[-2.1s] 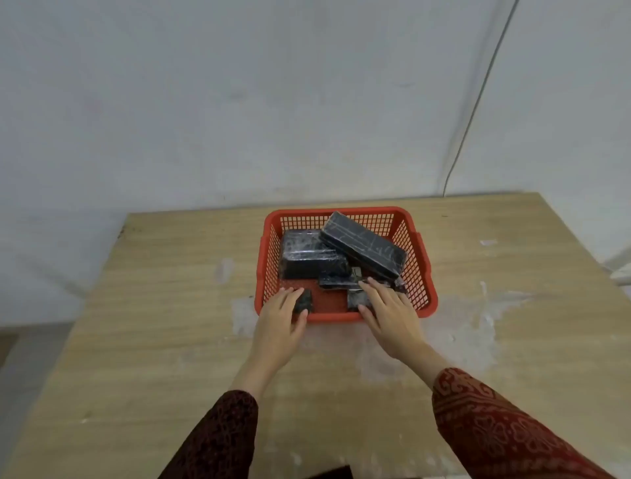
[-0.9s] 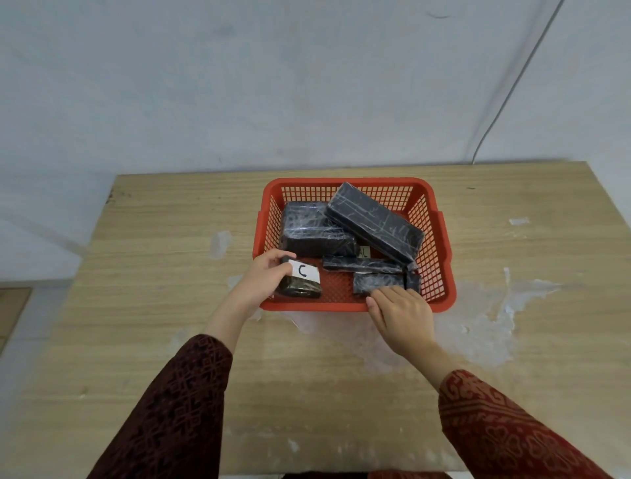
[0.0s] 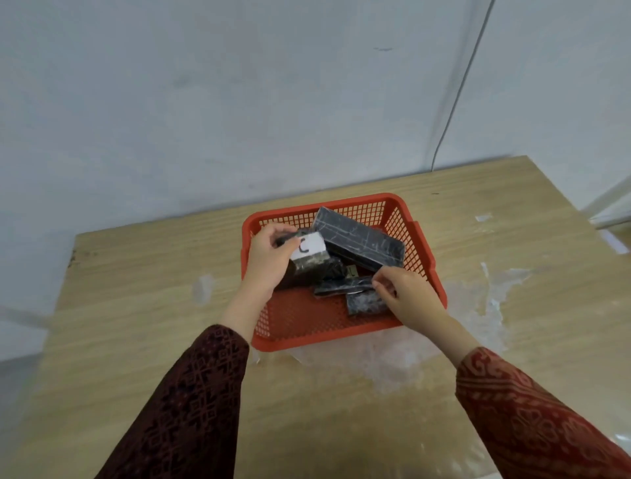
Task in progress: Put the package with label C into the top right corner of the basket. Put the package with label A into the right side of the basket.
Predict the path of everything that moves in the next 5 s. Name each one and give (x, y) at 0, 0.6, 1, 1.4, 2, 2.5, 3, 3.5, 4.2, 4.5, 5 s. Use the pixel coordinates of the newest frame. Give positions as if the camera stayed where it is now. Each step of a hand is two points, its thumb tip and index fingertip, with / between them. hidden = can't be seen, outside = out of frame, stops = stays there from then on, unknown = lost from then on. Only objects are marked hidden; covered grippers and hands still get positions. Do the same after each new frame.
small dark olive package labeled C: (305, 253) (381, 213) (378, 222) (373, 231) (379, 239) (377, 237) (370, 234) stops
long flat black package labeled A: (359, 240) (359, 240) (359, 240) (359, 240) (359, 240) (359, 240) (358, 263) (218, 280) (210, 331) stops
small slim black package labeled A: hidden hidden hidden hidden hidden hidden hidden (384, 267) (384, 267) (383, 261) (374, 258)
left hand: (300, 236)/(300, 228) (381, 201)/(384, 197) (376, 213)/(379, 210) (374, 217)/(377, 214) (370, 243)/(367, 223) (378, 236)/(373, 224) (350, 286)/(353, 233) (232, 303)/(184, 289) (230, 300)/(218, 288) (288, 310)/(283, 297) (287, 314)/(288, 318)
right hand: (375, 285)/(376, 289) (378, 298)/(387, 316) (378, 299)/(387, 315) (378, 298)/(388, 314) (377, 298)/(387, 315) (377, 298)/(388, 315) (378, 298)/(388, 316) (370, 306)/(386, 321) (373, 303)/(388, 320) (387, 275)/(387, 273) (378, 270)/(382, 248)

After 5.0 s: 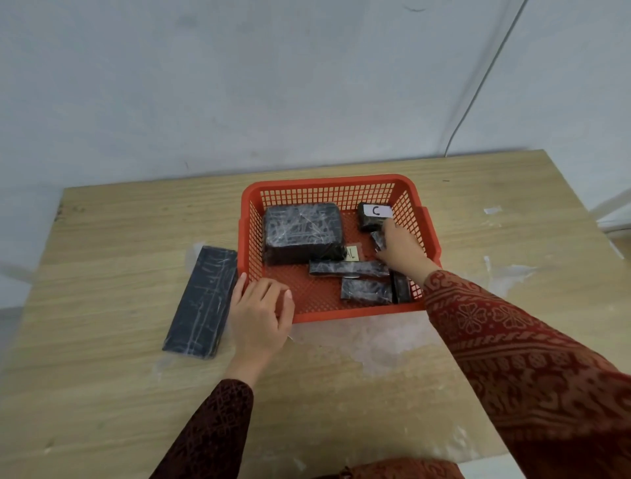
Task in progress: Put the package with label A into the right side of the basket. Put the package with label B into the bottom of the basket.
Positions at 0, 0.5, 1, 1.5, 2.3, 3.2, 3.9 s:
thin black package labeled B: (348, 268) (348, 268) (348, 268) (347, 269) (347, 289) (347, 300) (347, 300)
small black package labeled C: (366, 290) (366, 290) (366, 290) (366, 290) (366, 290) (367, 271) (375, 254)
right hand: (380, 254)/(386, 231) (379, 239)/(371, 227) (367, 261)/(365, 251) (374, 277)/(359, 263) (362, 289)/(361, 288) (373, 285)/(371, 261) (381, 261)/(380, 249)

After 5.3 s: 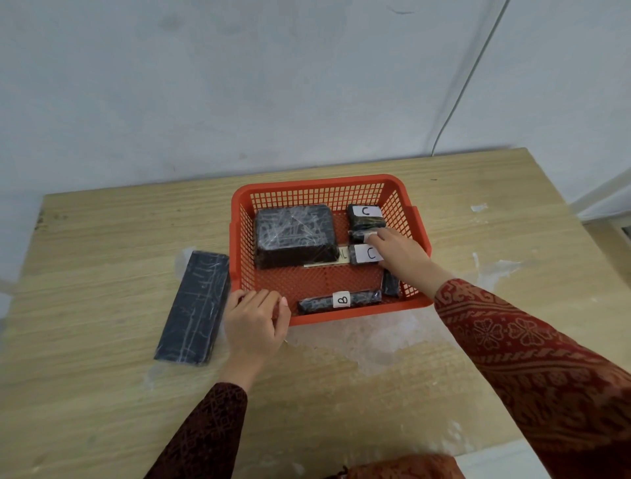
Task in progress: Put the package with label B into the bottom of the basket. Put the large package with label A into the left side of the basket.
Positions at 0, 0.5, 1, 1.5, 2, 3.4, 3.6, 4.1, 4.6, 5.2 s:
tiny black package labeled A: (390, 284) (390, 284) (390, 284) (393, 293) (395, 271) (386, 274) stops
large black package labeled A: (296, 235) (296, 235) (296, 235) (296, 235) (296, 235) (296, 231) (309, 228) (303, 249) (317, 274) (333, 256)
left hand: (278, 295)/(277, 307) (277, 295)/(277, 308) (278, 296)/(278, 309) (278, 296)/(277, 310) (278, 295)/(277, 310) (289, 258)/(253, 237) (291, 242)/(263, 219) (312, 256)/(280, 230) (318, 282)/(286, 253) (309, 277)/(298, 265)
right hand: (386, 258)/(372, 241) (377, 251)/(376, 235) (384, 234)/(369, 226) (380, 279)/(393, 263) (392, 266)/(387, 257) (325, 257)/(314, 225) (343, 237)/(337, 214) (359, 271)/(337, 262) (341, 256)/(340, 218) (359, 207)/(357, 208)

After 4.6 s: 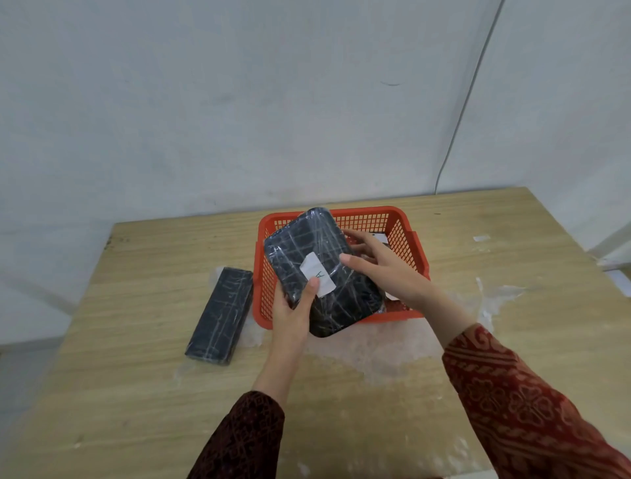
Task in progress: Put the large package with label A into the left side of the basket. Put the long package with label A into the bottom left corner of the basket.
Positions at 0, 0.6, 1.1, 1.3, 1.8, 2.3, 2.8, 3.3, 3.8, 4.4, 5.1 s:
long flat black package labeled A: (221, 315) (221, 315) (221, 315) (221, 315) (221, 315) (221, 315) (221, 315) (222, 314) (206, 268) (318, 254) (322, 284)
large black package labeled A: (321, 272) (335, 259) (325, 257) (327, 262) (311, 240) stops
left hand: (321, 277)/(299, 258) (316, 277)/(308, 269) (297, 240)/(282, 237) (298, 247)/(283, 247) (304, 250)/(286, 229) (308, 257)/(285, 236) (261, 265)/(256, 246) (228, 345)/(201, 320) (149, 273)/(166, 285) (279, 251)/(269, 246) (308, 294)/(279, 254)
right hand: (340, 256)/(341, 231) (354, 220)/(355, 222) (360, 267)/(367, 258) (352, 260)/(364, 251) (329, 252)/(349, 234) (320, 266)/(335, 239) (284, 294)/(284, 269) (215, 294)/(219, 272) (232, 257)/(230, 239) (345, 249)/(359, 228) (348, 280)/(365, 265)

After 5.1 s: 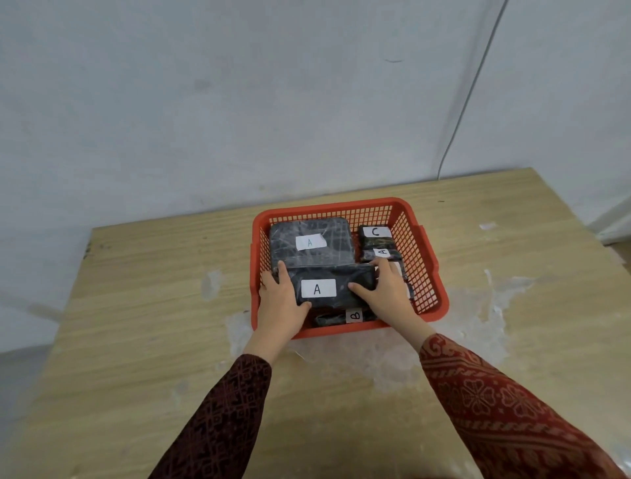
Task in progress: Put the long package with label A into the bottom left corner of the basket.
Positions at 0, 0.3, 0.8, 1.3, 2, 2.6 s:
small black package labeled C: (396, 269) (396, 269) (396, 269) (396, 269) (381, 271) (377, 269)
left hand: (311, 301)/(278, 258) (311, 305)/(283, 270) (307, 312)/(293, 285) (301, 310)/(291, 288) (303, 308)/(308, 282) (302, 306)/(305, 286)
right hand: (353, 282)/(370, 264) (358, 284)/(368, 264) (353, 296)/(358, 279) (354, 297)/(355, 277) (386, 290)/(379, 270) (386, 271)/(371, 256)

